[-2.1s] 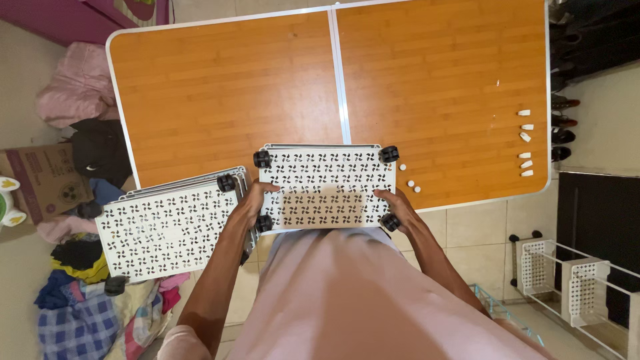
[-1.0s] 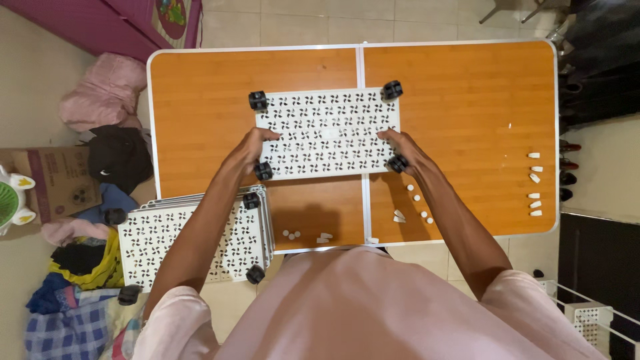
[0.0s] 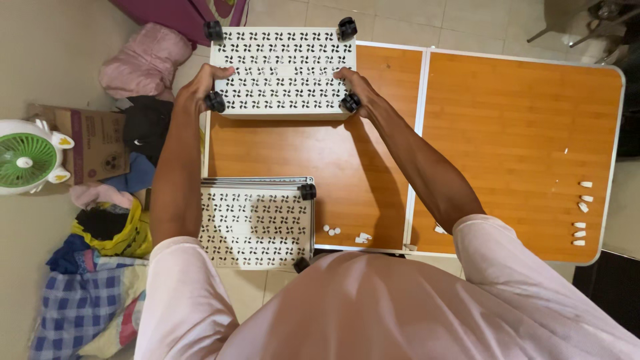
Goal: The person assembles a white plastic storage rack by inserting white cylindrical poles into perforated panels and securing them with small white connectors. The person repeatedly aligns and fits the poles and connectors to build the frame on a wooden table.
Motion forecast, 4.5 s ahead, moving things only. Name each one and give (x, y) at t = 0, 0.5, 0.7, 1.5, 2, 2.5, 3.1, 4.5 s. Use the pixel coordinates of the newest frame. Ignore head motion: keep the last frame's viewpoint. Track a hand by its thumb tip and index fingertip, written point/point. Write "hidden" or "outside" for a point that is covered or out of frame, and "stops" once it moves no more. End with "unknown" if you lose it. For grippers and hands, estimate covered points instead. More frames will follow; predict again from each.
left hand: (232, 70)/(238, 76) (216, 59)/(217, 67) (230, 74)/(198, 50) (327, 185)/(297, 138) (326, 233)/(296, 196) (272, 243)/(238, 217) (211, 230)/(178, 202) (203, 224)/(178, 202)
right hand: (333, 71)/(327, 78) (350, 72)/(348, 78) (360, 88)/(384, 61) (392, 182)/(424, 147) (378, 222)/(404, 191) (338, 240)/(352, 207) (293, 231)/(309, 203) (293, 230)/(304, 208)

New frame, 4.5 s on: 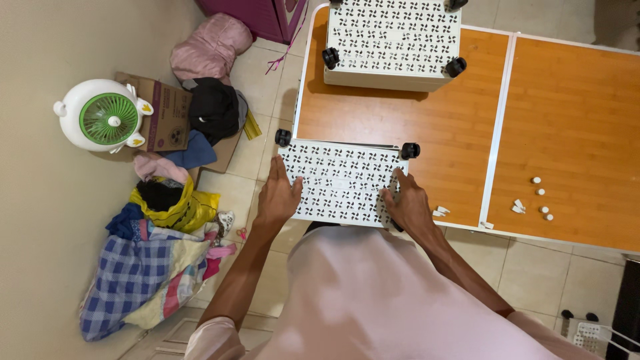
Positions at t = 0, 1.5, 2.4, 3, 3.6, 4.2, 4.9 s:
shallow white perforated tray with black wheels: (341, 185) (431, 183) (488, 190) (517, 167) (521, 158) (526, 160) (490, 147)
left hand: (300, 178)/(276, 156) (393, 168)/(367, 142) (452, 173)/(425, 147) (467, 159)/(447, 130) (460, 163)/(457, 128) (472, 159)/(451, 142) (434, 169)/(431, 158)
right hand: (384, 191)/(396, 171) (484, 192)/(501, 176) (544, 201)/(560, 187) (587, 184)/(608, 174) outside/(608, 173) (622, 184)/(621, 180) (545, 188)/(556, 183)

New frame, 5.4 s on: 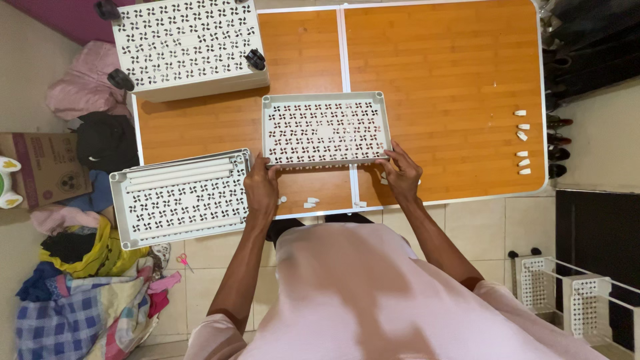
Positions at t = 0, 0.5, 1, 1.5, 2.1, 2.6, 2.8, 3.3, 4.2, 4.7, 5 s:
white cylindrical pole: (181, 179) (181, 179) (181, 179) (181, 179) (181, 179) (181, 179) (181, 179) (189, 186) (191, 188) (179, 174) (196, 162)
left hand: (276, 166)/(268, 158) (280, 170)/(275, 169) (280, 170)/(272, 165) (280, 170)/(265, 152) (244, 175)/(230, 157) (195, 191)/(187, 176) (190, 194)/(183, 179) (186, 192)/(188, 182) (185, 199)/(191, 183) (181, 178)/(165, 166) (177, 166)/(134, 149)
right hand: (379, 160)/(386, 150) (374, 162)/(383, 155) (372, 163)/(383, 157) (371, 160)/(384, 140) (326, 153)/(330, 132) (250, 171)/(244, 152) (229, 183)/(221, 168) (229, 192)/(220, 182) (231, 189)/(220, 181) (228, 176)/(219, 166) (241, 166)/(237, 156)

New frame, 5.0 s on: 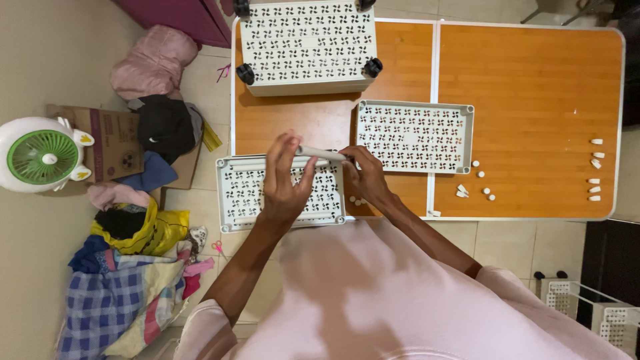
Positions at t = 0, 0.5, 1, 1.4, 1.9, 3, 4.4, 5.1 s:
white cylindrical pole: (321, 154) (367, 158) (379, 163) (378, 165) (373, 166) stops
left hand: (315, 156)/(296, 136) (370, 165)/(365, 146) (367, 169)/(370, 154) (357, 170)/(359, 151) (358, 169)/(359, 158) (358, 166)/(362, 160) (366, 160)/(364, 144) (360, 161)/(354, 145)
right hand: (343, 162)/(342, 152) (367, 161)/(368, 149) (368, 168)/(365, 156) (368, 166)/(362, 158) (367, 172)/(363, 159) (365, 166)/(362, 159) (369, 171)/(364, 162) (372, 169)/(363, 160)

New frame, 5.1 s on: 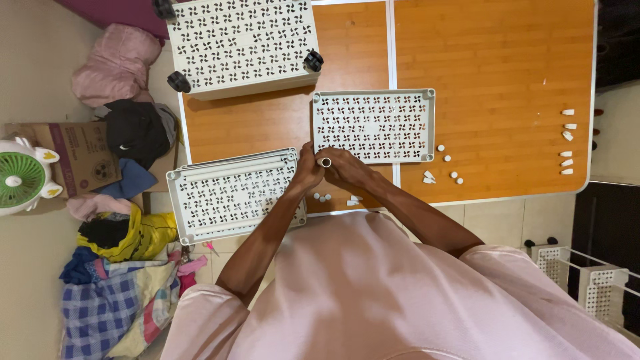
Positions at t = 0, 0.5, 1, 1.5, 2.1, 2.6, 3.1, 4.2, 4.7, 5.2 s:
shallow white perforated tray with black wheels: (373, 127) (381, 139) (368, 112) (367, 112) (366, 111) (367, 116) stops
white cylindrical pole: (234, 170) (234, 170) (234, 170) (234, 170) (234, 170) (234, 170) (234, 170) (247, 185) (248, 186) (240, 173)
left hand: (322, 158)/(315, 142) (322, 162)/(320, 144) (324, 161)/(321, 135) (326, 156)/(320, 143) (324, 158)/(320, 148) (320, 170)/(304, 142) (273, 182)/(254, 158) (227, 202)/(227, 187) (228, 204)/(232, 187) (226, 192)/(215, 178)
right hand: (330, 167)/(319, 160) (328, 167)/(321, 161) (331, 166)/(317, 159) (329, 166)/(319, 159) (330, 165)/(319, 157) (331, 165)/(340, 140) (301, 188)/(303, 169) (280, 183)/(266, 175) (278, 181)/(268, 176) (273, 172)/(264, 165)

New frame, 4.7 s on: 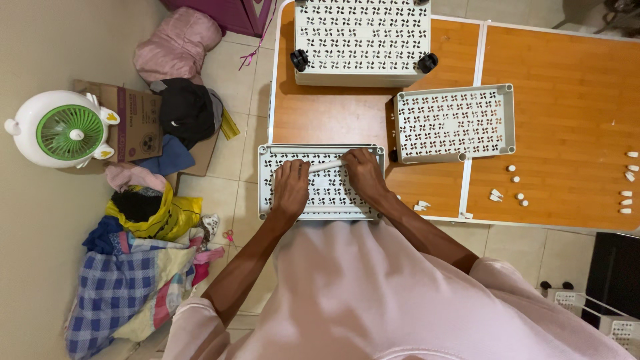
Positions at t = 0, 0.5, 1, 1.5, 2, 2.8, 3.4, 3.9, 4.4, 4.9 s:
white cylindrical pole: (320, 167) (328, 150) (367, 130) (438, 105) (447, 82) (412, 93) (407, 86) (403, 85) (402, 76) (393, 87)
left hand: (300, 181)/(308, 165) (320, 164)/(316, 147) (373, 144)/(354, 109) (434, 126)/(432, 106) (414, 97)/(414, 77) (398, 97)/(399, 84) (395, 98)/(392, 86) (393, 99)/(389, 88) stops
right hand: (351, 166)/(343, 160) (356, 155)/(351, 146) (373, 141)/(375, 128) (422, 129)/(423, 111) (429, 96)/(429, 83) (407, 93)/(403, 85) (404, 92)/(402, 83) (405, 87)/(397, 82) (403, 92)/(396, 79) (398, 91)/(393, 83)

